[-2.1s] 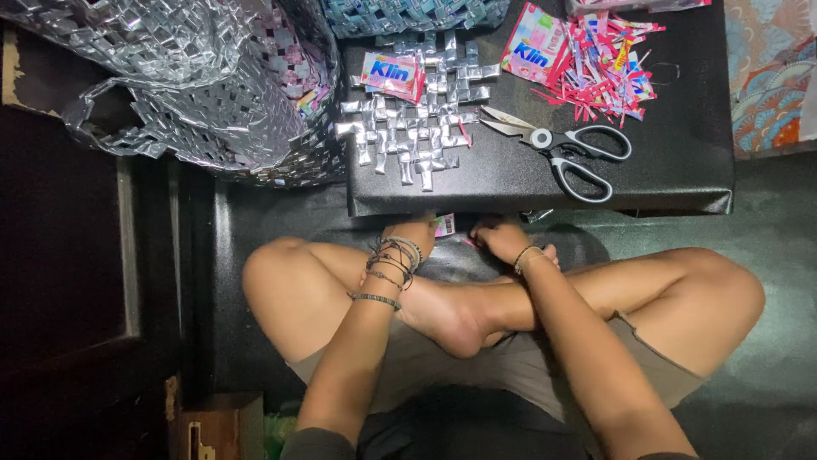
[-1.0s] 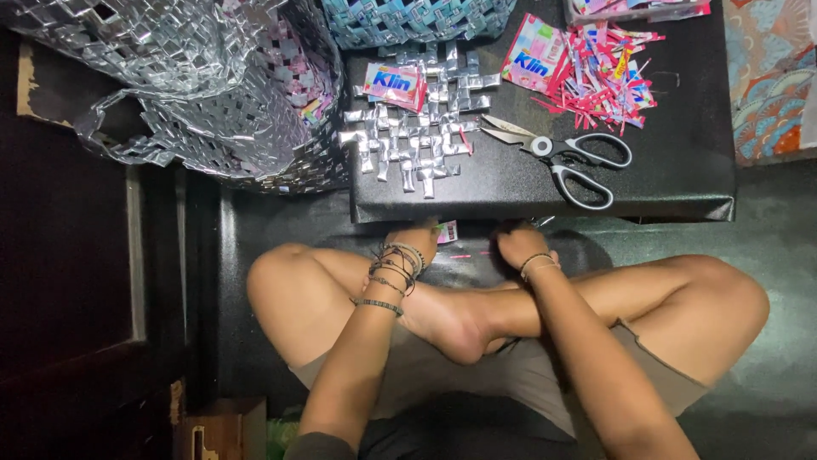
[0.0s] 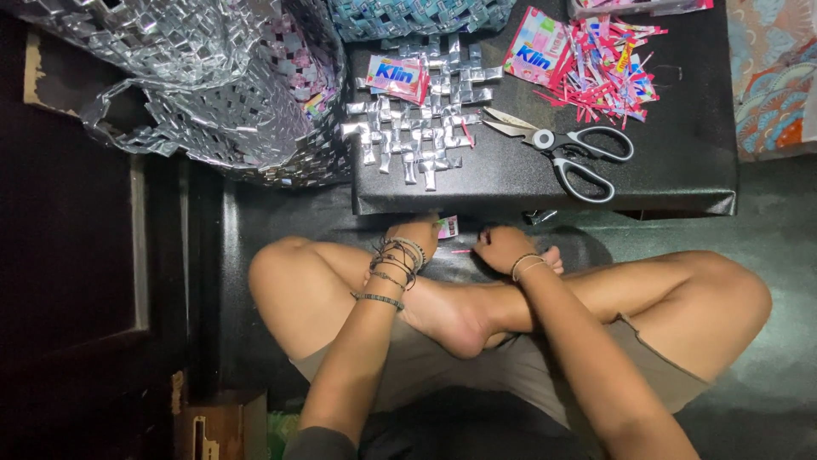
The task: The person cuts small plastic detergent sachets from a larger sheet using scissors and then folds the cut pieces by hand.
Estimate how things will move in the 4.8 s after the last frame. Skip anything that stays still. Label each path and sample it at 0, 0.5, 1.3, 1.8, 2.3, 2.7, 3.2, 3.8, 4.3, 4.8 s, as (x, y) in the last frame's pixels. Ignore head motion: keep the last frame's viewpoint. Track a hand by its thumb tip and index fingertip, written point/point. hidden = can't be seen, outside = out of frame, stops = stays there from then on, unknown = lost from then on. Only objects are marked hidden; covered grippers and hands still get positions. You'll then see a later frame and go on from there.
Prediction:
right hand: (480, 241)/(488, 251) (476, 235)/(469, 239) (462, 258)/(470, 254) (463, 252)/(472, 249) (463, 246)/(477, 247) (475, 234)/(490, 234) (467, 236)/(473, 238) (475, 227)/(484, 225) (469, 233)/(475, 239) (468, 243)/(477, 246)

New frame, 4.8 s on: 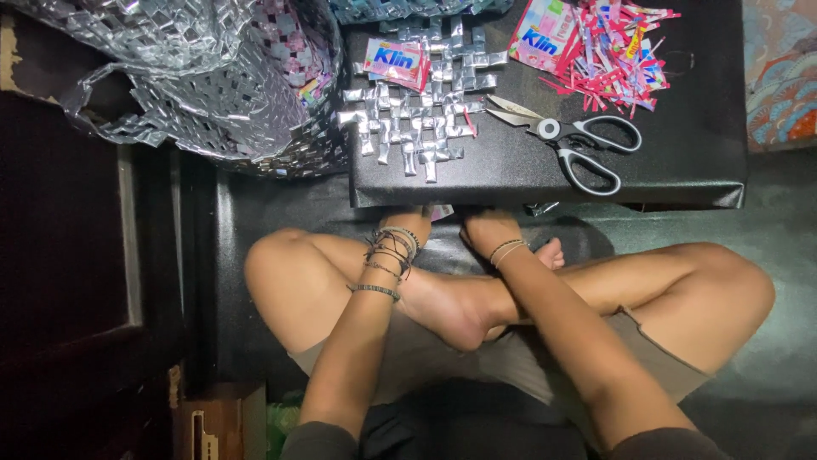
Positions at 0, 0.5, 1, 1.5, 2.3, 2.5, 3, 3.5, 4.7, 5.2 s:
small pink sachet piece with barcode: (440, 212) (444, 208) (498, 230) (638, 135) (678, 95) (677, 95) (696, 90) (622, 94) (388, 75) (378, 53)
thin red offcut strips: hidden hidden (568, 250) (735, 180) hidden hidden hidden hidden hidden hidden
left hand: (427, 210)/(420, 214) (434, 205)/(423, 210) (489, 222)/(495, 239) (634, 139)/(634, 144) (671, 102)/(668, 95) (671, 103)/(668, 96) (682, 95)/(682, 101) (618, 104)/(617, 93) (355, 149)/(356, 143) (337, 153)/(346, 150)
right hand: (468, 231)/(478, 234) (509, 199)/(502, 211) (571, 248)/(578, 256) (753, 172)/(749, 192) outside outside outside (661, 106)/(670, 66) (408, 80)/(413, 52) (452, 91)/(454, 70)

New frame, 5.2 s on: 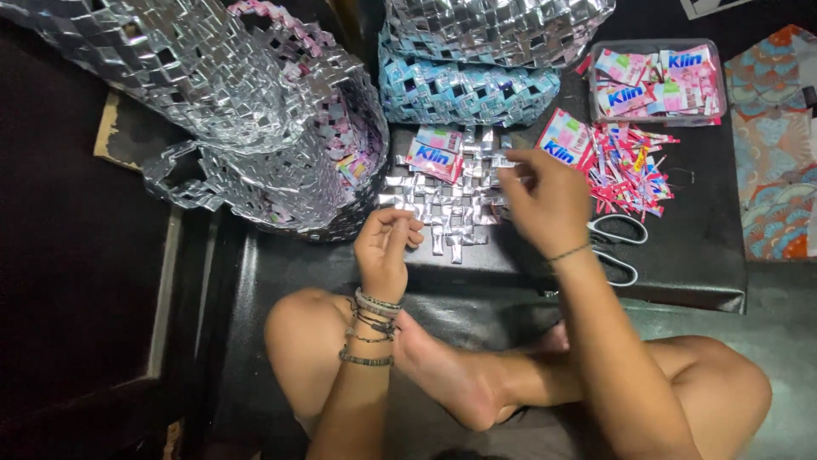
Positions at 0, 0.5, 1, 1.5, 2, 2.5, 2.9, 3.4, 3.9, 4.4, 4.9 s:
grey-handled scissors: (605, 243) (605, 243) (605, 243) (605, 243) (605, 243) (605, 243) (605, 243) (605, 243) (575, 238) (582, 247) (547, 323)
pink Klin sachet: (566, 138) (566, 138) (553, 135) (613, 116) (498, 183) (515, 190) (503, 188) stops
pink Klin sachet: hidden hidden hidden (610, 120) (490, 195) (591, 168) (541, 205) (497, 244) (479, 253) (469, 259) (464, 268)
left hand: (403, 219)/(410, 216) (493, 204)/(490, 198) (497, 204)/(494, 201) (497, 208)/(498, 205) (511, 212)/(494, 215) (495, 200)/(479, 201) (479, 191)/(466, 194) (482, 236)/(483, 236) (461, 261)/(462, 242) (465, 271)/(473, 270) (459, 271)/(452, 271)
right hand: (507, 176)/(509, 159) (545, 180)/(560, 135) (561, 150)/(562, 125) (623, 134)/(631, 111) (509, 204)/(511, 201) (605, 180)/(615, 180) (552, 217)/(558, 222) (567, 263)/(563, 242) (605, 272)/(601, 233) (602, 291)/(615, 246) (550, 363)/(539, 301)

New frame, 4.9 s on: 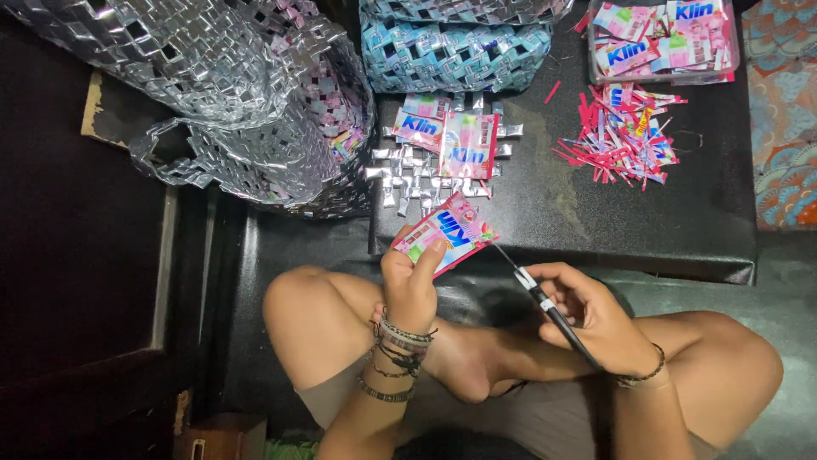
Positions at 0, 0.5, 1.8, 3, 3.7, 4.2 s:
grey-handled scissors: (535, 291) (532, 282) (531, 280) (529, 278) stops
pink Klin sachet: (447, 236) (449, 241) (448, 243) (456, 246) (461, 252) (467, 250)
left hand: (441, 239)/(435, 239) (449, 245)/(446, 254) (445, 246)/(444, 253) (453, 253)/(449, 252) (459, 259)/(458, 248) (463, 255)/(466, 248)
right hand: (536, 332)/(528, 270) (529, 321)/(523, 272) (528, 318)/(525, 277) (523, 315)/(521, 276) (524, 317)/(523, 274) (526, 310)/(523, 271)

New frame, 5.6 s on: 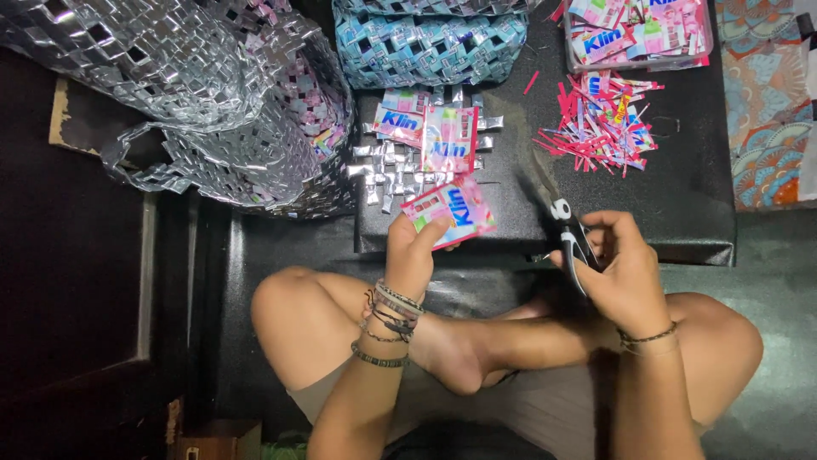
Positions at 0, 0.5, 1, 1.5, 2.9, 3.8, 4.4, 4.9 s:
grey-handled scissors: (563, 216) (550, 206) (547, 202) (554, 220) (521, 270) (521, 271) (522, 268) (548, 232)
pink Klin sachet: (449, 212) (464, 224) (465, 229) (442, 218) (437, 232) (438, 232) (441, 231) (437, 218)
left hand: (445, 216)/(446, 210) (452, 221)/(449, 214) (453, 227)/(448, 224) (432, 230)/(439, 222) (428, 237)/(448, 252) (431, 238)/(453, 255) (432, 237)/(452, 251) (430, 227)/(440, 240)
right hand: (551, 260)/(583, 223) (557, 254)/(575, 224) (554, 246)/(572, 215) (557, 264)/(574, 224) (522, 316)/(520, 264) (522, 314)/(518, 267) (523, 307)/(519, 264) (530, 273)/(560, 225)

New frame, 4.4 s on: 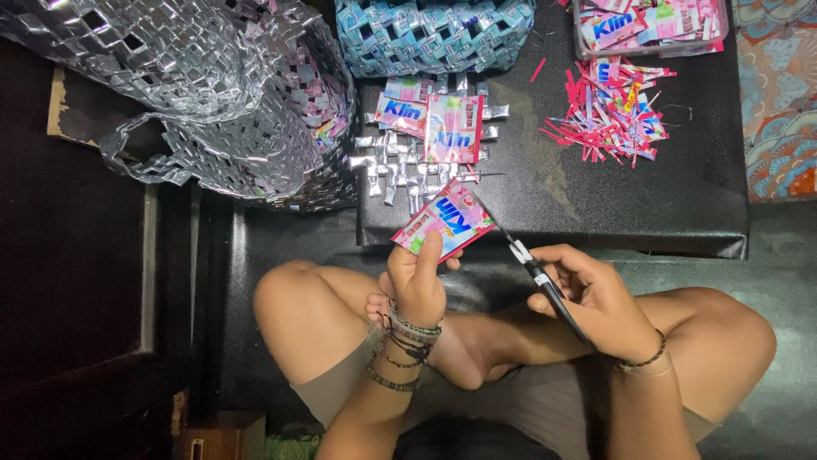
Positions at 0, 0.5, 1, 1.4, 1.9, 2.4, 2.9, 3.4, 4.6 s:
grey-handled scissors: (527, 261) (555, 223) (549, 201) (552, 204) (552, 204) (552, 204) (552, 204) (552, 204) (543, 268)
pink Klin sachet: (444, 222) (439, 210) (441, 206) (481, 247) (488, 243) (489, 243) (489, 243) (477, 238) (454, 238)
left hand: (435, 229)/(455, 243) (432, 219)/(443, 232) (449, 225)/(438, 224) (471, 270)/(466, 268) (464, 237)/(460, 247) (463, 235)/(460, 245) (463, 235)/(460, 243) (467, 238)/(462, 244) (438, 230)/(436, 224)
right hand: (528, 300)/(524, 257) (535, 265)/(566, 216) (553, 249)/(573, 214) (520, 258)/(535, 209) (525, 256)/(526, 262) (525, 260)/(524, 265) (525, 259)/(523, 264) (559, 240)/(562, 229) (558, 326)/(547, 263)

